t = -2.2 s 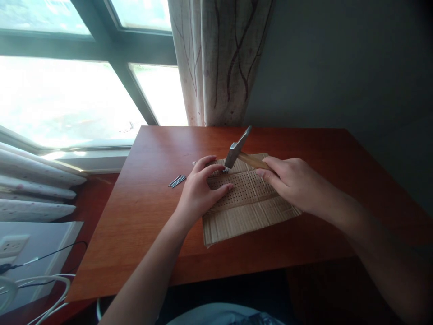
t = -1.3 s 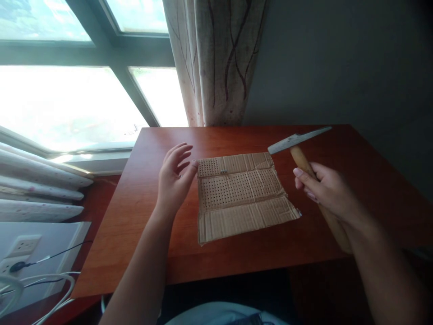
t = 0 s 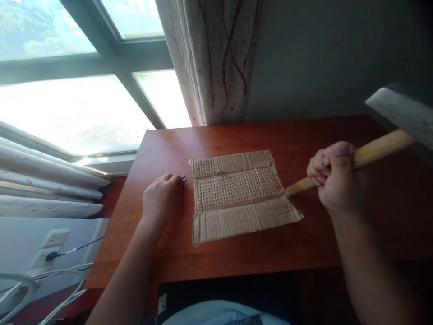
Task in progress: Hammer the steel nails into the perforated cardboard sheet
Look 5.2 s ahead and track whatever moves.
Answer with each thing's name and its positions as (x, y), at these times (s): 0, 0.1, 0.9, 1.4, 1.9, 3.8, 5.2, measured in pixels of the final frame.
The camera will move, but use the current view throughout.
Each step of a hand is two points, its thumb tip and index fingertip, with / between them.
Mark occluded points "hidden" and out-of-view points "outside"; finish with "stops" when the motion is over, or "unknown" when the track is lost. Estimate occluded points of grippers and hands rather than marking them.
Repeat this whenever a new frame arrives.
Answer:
hammer with wooden handle: (369, 153) (364, 152) (362, 154) (361, 153) (363, 154) (301, 150) (259, 158)
steel nail: (181, 179) (182, 179) (187, 172) (225, 165) (223, 164) (224, 166) (224, 167)
left hand: (180, 182)/(180, 186) (180, 182)/(180, 186) (190, 175)/(184, 173) (225, 166)/(224, 166) (223, 165)/(223, 165) (224, 167)/(224, 168) (223, 168)/(226, 169)
right hand: (334, 143)/(333, 169) (332, 144)/(330, 168) (324, 150)/(327, 168) (324, 150)/(327, 170) (326, 149)/(328, 170) (285, 160)/(295, 167) (253, 167)/(273, 176)

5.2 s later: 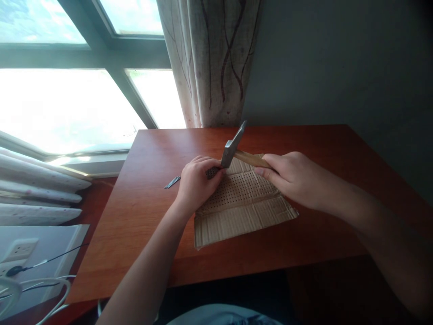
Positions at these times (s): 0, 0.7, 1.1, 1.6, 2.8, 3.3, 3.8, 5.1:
hammer with wooden handle: (258, 162) (261, 165) (264, 164) (259, 164) (260, 170) (250, 168) (250, 169) (334, 141)
left hand: (223, 170)/(225, 171) (225, 177)/(225, 168) (223, 182)/(220, 172) (222, 182)/(220, 171) (223, 182)/(222, 171) (223, 182)/(221, 167) (223, 182)/(220, 167) (176, 169)/(175, 162)
right hand: (253, 169)/(272, 179) (257, 171)/(272, 182) (258, 170)/(274, 181) (252, 169)/(268, 180) (256, 175)/(268, 186) (248, 174)/(262, 184) (246, 174)/(257, 184) (311, 148)/(316, 161)

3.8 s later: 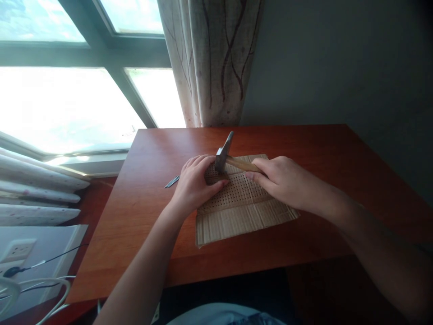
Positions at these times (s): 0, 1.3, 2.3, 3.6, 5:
hammer with wooden handle: (251, 168) (335, 139) (342, 159) (348, 162) (354, 164)
steel nail: hidden hidden (175, 180) (178, 181) (227, 165)
left hand: (224, 181)/(221, 166) (177, 168)/(175, 161) (177, 182)/(174, 182) (179, 183)/(177, 185) (226, 167)/(226, 166)
right hand: (247, 173)/(258, 182) (311, 146)/(317, 160) (313, 155)/(311, 178) (319, 156)/(314, 179) (323, 157)/(317, 181)

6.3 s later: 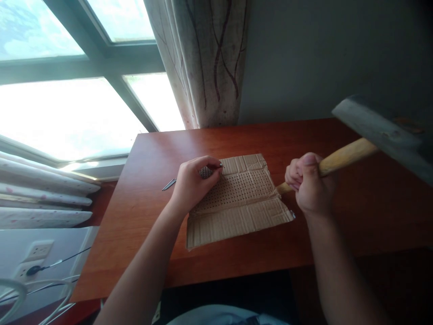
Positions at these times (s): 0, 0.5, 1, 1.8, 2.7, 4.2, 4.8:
hammer with wooden handle: (339, 159) (265, 164) (256, 160) (257, 161) (255, 165) (318, 139) (345, 160)
left hand: (218, 170)/(220, 169) (219, 171)/(221, 170) (218, 170)/(221, 170) (219, 172)/(222, 172) (223, 185)/(219, 172) (219, 179)/(216, 168) (168, 160)/(168, 158)
right hand: (306, 154)/(305, 179) (258, 173)/(283, 183) (253, 170)/(272, 177) (255, 172)/(275, 180) (254, 172)/(271, 181) (291, 151)/(304, 164) (311, 150)/(307, 168)

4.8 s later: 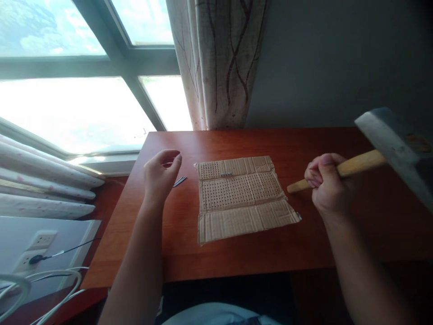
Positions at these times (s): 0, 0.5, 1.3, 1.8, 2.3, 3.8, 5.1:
hammer with wooden handle: (354, 165) (349, 158) (350, 154) (352, 153) (352, 153) (353, 154) (277, 162)
steel nail: hidden (182, 180) (184, 180) (193, 169) (234, 166) stops
left hand: (181, 158)/(180, 156) (182, 179)/(179, 182) (184, 182)/(180, 186) (198, 172)/(193, 170) (232, 168)/(233, 169) stops
right hand: (321, 155)/(315, 171) (321, 149)/(321, 172) (323, 145)/(323, 170) (329, 146)/(324, 171) (328, 146)/(323, 171) (327, 146)/(323, 171) (272, 169)/(295, 180)

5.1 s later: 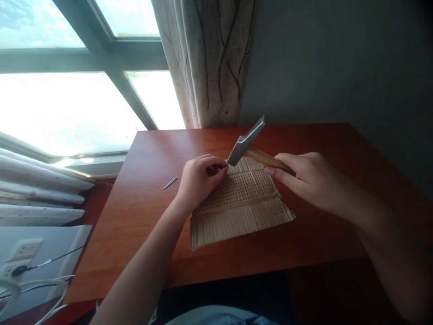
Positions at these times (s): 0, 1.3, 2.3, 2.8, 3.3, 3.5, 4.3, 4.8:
hammer with wooden handle: (271, 162) (261, 161) (265, 164) (260, 165) (255, 167) (255, 167) (353, 150) (353, 158)
left hand: (225, 170)/(227, 170) (224, 171)/(226, 171) (225, 183)/(223, 172) (226, 184)/(222, 166) (226, 184)/(222, 166) (225, 184)/(222, 166) (182, 156)/(177, 146) (169, 182)/(168, 181)
right hand: (265, 169)/(289, 180) (260, 168)/(278, 177) (263, 171)/(280, 180) (257, 171)/(274, 180) (257, 174)/(270, 182) (256, 174)/(270, 182) (325, 142)/(315, 153) (319, 150)/(313, 149)

